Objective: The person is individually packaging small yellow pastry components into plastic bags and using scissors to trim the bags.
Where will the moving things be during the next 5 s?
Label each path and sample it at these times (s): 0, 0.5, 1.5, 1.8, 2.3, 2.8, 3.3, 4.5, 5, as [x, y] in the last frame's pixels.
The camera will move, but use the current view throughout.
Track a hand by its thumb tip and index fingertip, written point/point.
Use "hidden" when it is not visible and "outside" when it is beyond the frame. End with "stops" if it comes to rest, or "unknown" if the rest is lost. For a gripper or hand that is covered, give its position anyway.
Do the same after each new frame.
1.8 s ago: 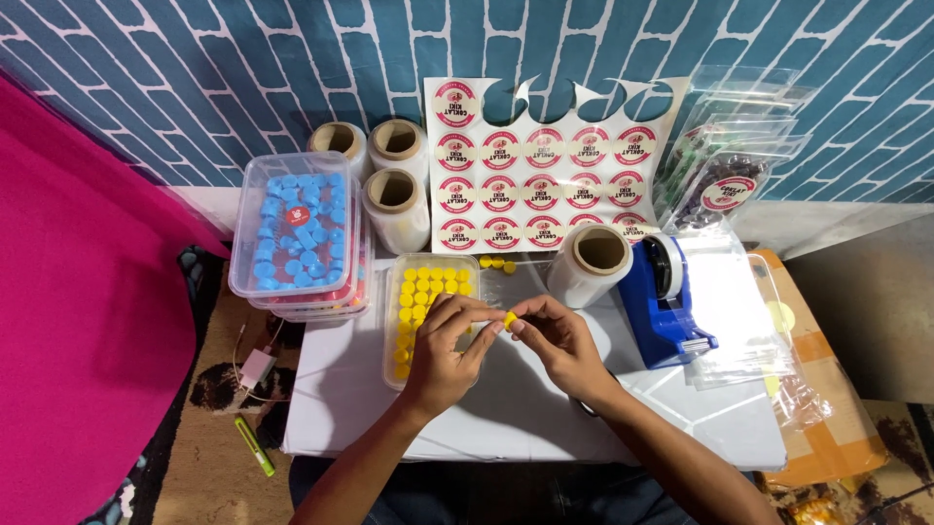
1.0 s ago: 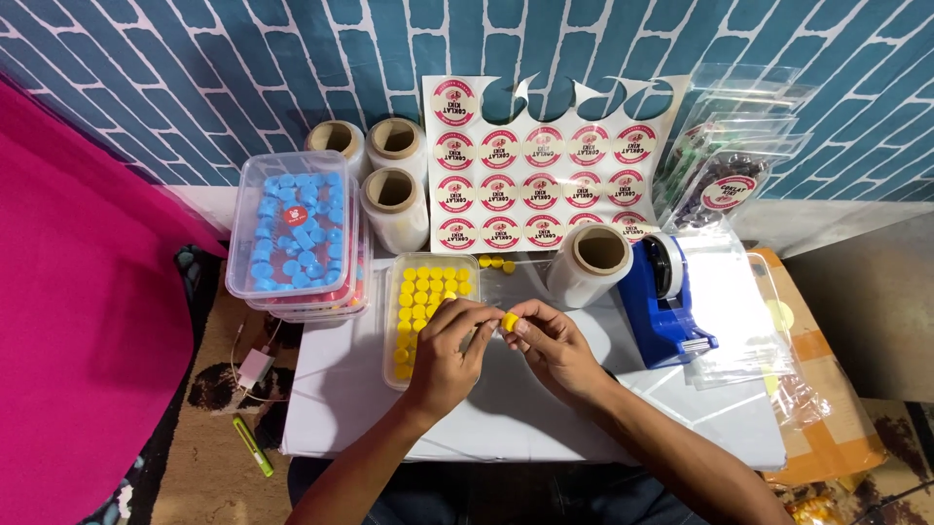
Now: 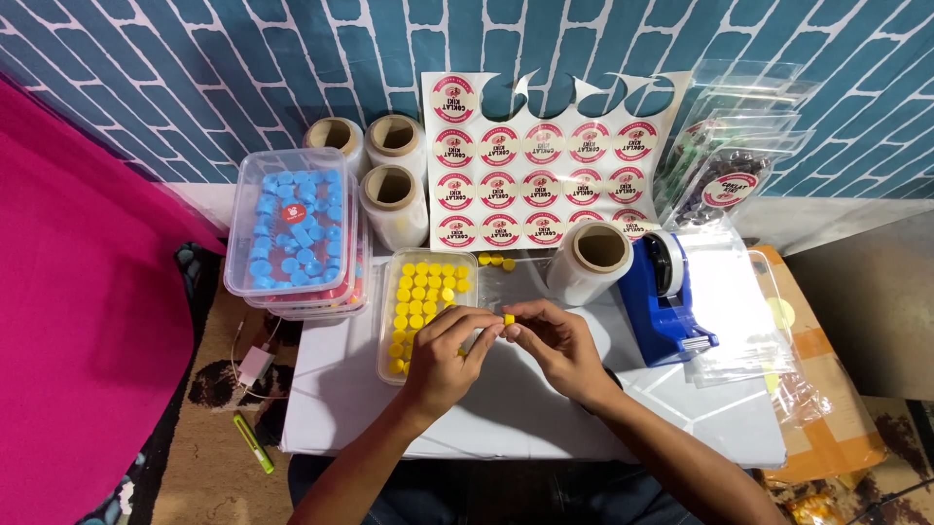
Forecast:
left hand: [500, 325]/[504, 323] [494, 323]/[491, 330] [506, 333]/[503, 326] [500, 335]/[497, 330] [508, 334]/[501, 341] [502, 325]/[500, 343] [512, 309]/[509, 326] [522, 334]/[518, 334] [513, 327]/[512, 332]
right hand: [509, 330]/[504, 312] [509, 334]/[502, 317] [510, 336]/[505, 316] [510, 339]/[503, 319] [513, 326]/[496, 328] [514, 329]/[502, 317] [521, 323]/[522, 286] [527, 319]/[515, 332] [525, 316]/[514, 320]

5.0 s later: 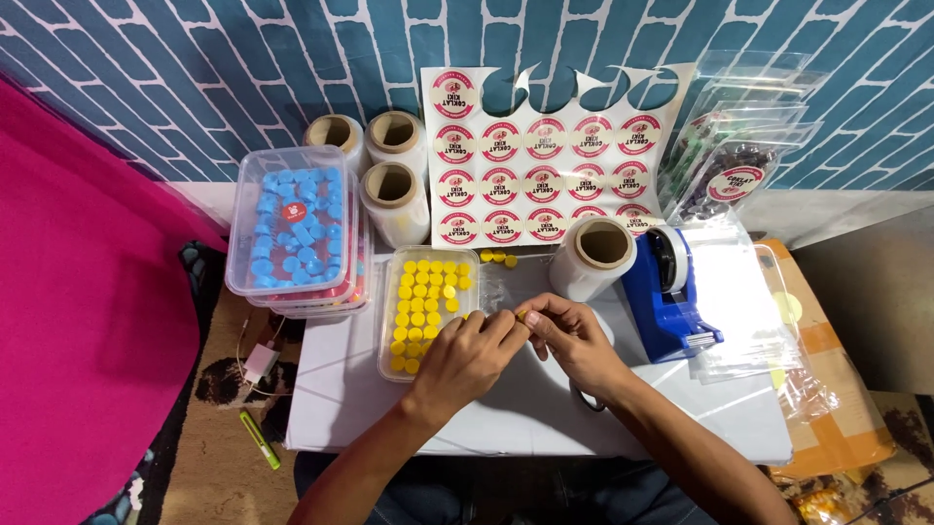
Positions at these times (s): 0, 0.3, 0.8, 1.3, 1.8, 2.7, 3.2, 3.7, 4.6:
small yellow pastry in clear wrap: [521, 316] [520, 314] [508, 320] [515, 317] [497, 305] [476, 296] [497, 309] [517, 323] [521, 312]
black-handled scissors: [579, 381] [579, 381] [579, 381] [579, 381] [579, 381] [597, 375] [537, 394] [536, 378] [536, 367]
left hand: [514, 326]/[513, 330] [513, 323]/[509, 332] [500, 319]/[490, 350] [506, 323]/[506, 345] [498, 314]/[493, 338] [470, 302]/[457, 328] [488, 315]/[479, 338] [509, 335]/[503, 346] [510, 322]/[498, 341]
right hand: [526, 314]/[515, 318] [526, 310]/[511, 311] [512, 333]/[507, 334] [519, 326]/[513, 314] [537, 315]/[539, 309] [617, 401]/[610, 410] [541, 439]/[553, 429] [538, 421]/[551, 421] [535, 397]/[554, 411]

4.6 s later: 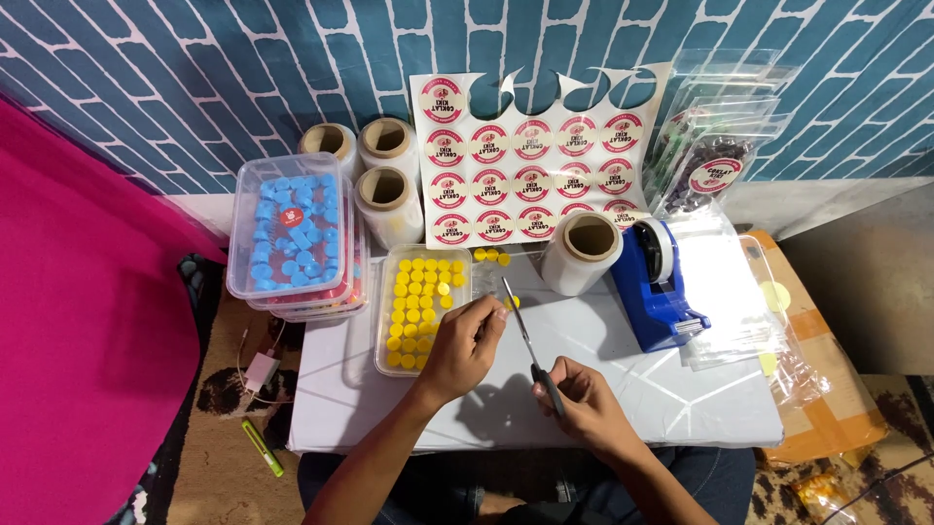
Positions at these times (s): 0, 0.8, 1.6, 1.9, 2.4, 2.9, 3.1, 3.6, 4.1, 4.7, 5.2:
small yellow pastry in clear wrap: [515, 302] [535, 293] [533, 295] [524, 291] [522, 286] [518, 270] [514, 260] stops
black-handled scissors: [533, 357] [585, 363] [573, 358] stops
left hand: [505, 312]/[494, 331] [503, 287]/[489, 294] [480, 391]/[463, 369] [462, 383]/[447, 360] [448, 384]/[441, 364] [435, 387]/[434, 370] [434, 386]/[434, 369] [439, 374]/[438, 369] [438, 370]/[450, 360] [432, 367]/[447, 361] [503, 307]/[496, 276]
right hand: [532, 385]/[551, 399] [603, 397]/[616, 383] [540, 307]/[545, 301] [530, 300]/[539, 305] [538, 294]/[541, 292] [540, 297]/[533, 287] [533, 289]/[525, 268] [524, 288]/[511, 254] [522, 289]/[513, 249] [513, 320]/[508, 315] [560, 261]/[585, 210]

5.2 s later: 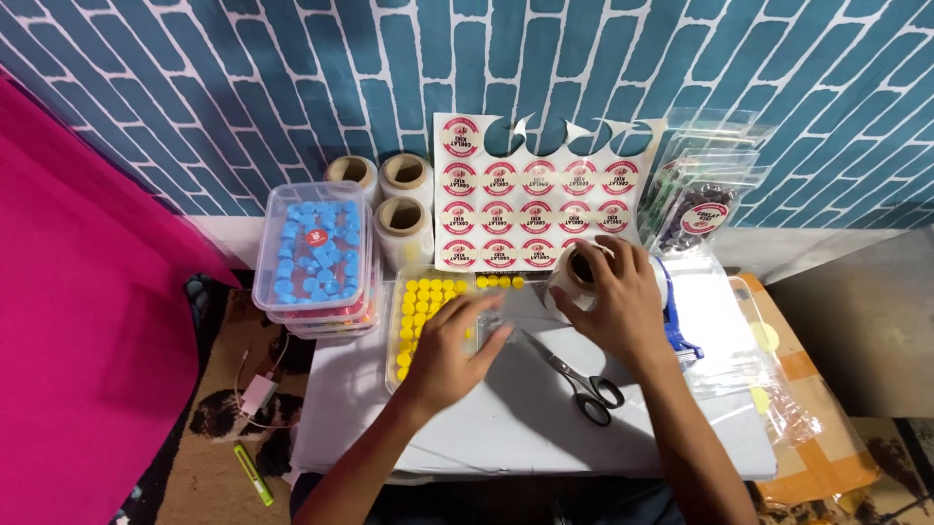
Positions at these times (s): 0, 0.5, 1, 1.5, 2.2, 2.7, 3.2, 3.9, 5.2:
black-handled scissors: [571, 375] [571, 375] [571, 375] [571, 375] [571, 375] [571, 375] [572, 373] [576, 384] [563, 348]
sheet of clear plastic film: hidden hidden [540, 288] [528, 289] [533, 295] [528, 294] [527, 297] stops
left hand: [507, 326]/[502, 297] [549, 287]/[550, 265] [526, 276]/[527, 274] [501, 288]/[504, 285] [500, 293]/[504, 293] [497, 289]/[501, 289] [497, 291]/[495, 292] stops
right hand: [560, 286]/[585, 240] [570, 293]/[577, 243] [569, 298]/[569, 251] [558, 291]/[562, 259] [566, 297]/[565, 259] [570, 289]/[566, 252] [590, 397]/[601, 386] [608, 408]/[610, 399] [567, 363]/[560, 381]

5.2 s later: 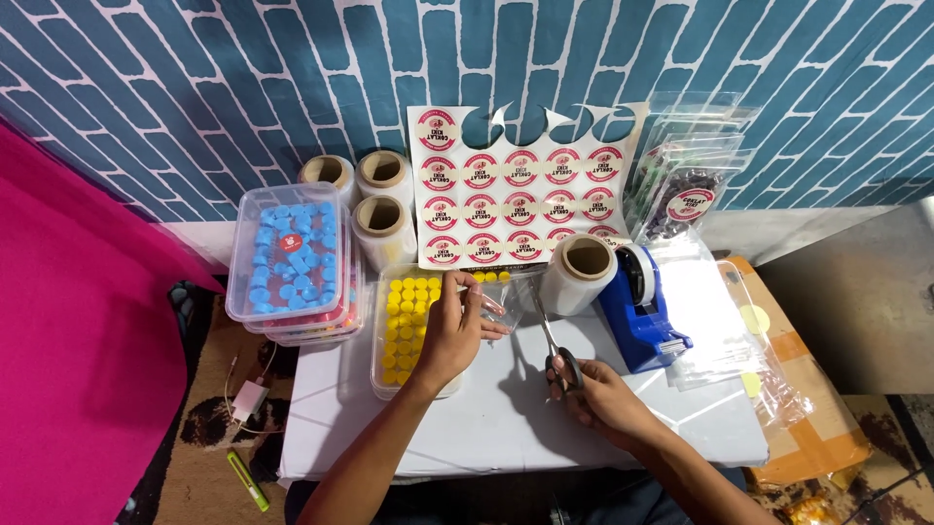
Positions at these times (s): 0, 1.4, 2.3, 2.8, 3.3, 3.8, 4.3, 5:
black-handled scissors: [552, 346] [559, 347] [554, 345] [555, 354] [548, 335] [545, 322] [556, 343] [563, 362]
left hand: [479, 286]/[479, 293] [473, 285]/[470, 288] [466, 283]/[466, 286] [464, 284]/[464, 285] [464, 284]/[464, 287] [461, 284]/[464, 283] [460, 280]/[460, 284] [474, 287]/[474, 292]
right hand: [557, 359]/[551, 378] [555, 368]/[572, 392] [556, 360]/[553, 379] [556, 372]/[554, 392] [550, 353]/[548, 374] [539, 347]/[546, 364] [571, 379]/[580, 385] [587, 392]/[609, 394]

